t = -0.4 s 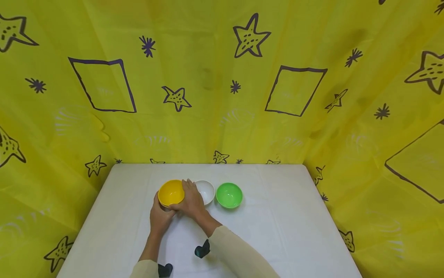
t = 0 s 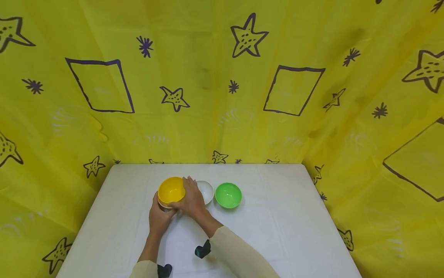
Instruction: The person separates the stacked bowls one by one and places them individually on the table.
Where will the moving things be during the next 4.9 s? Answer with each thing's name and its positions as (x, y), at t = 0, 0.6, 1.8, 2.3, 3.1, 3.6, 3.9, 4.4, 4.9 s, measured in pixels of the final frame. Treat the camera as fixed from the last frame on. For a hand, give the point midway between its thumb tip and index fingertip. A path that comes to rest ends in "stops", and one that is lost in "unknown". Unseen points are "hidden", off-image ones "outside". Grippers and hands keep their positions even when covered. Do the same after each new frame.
yellow plastic bowl: (171, 191) (175, 190) (188, 189) (196, 189) (203, 189) (208, 189) (208, 189) (212, 187) (218, 187)
right hand: (179, 191) (183, 191) (195, 191) (203, 192) unknown

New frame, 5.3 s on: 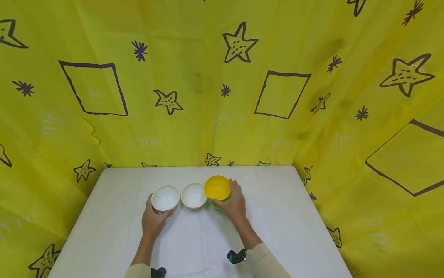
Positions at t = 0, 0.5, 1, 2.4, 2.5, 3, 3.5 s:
yellow plastic bowl: (218, 188) (226, 187) (233, 186) (247, 194) stops
right hand: (225, 190) (233, 190) (241, 189) (255, 197) (255, 197) stops

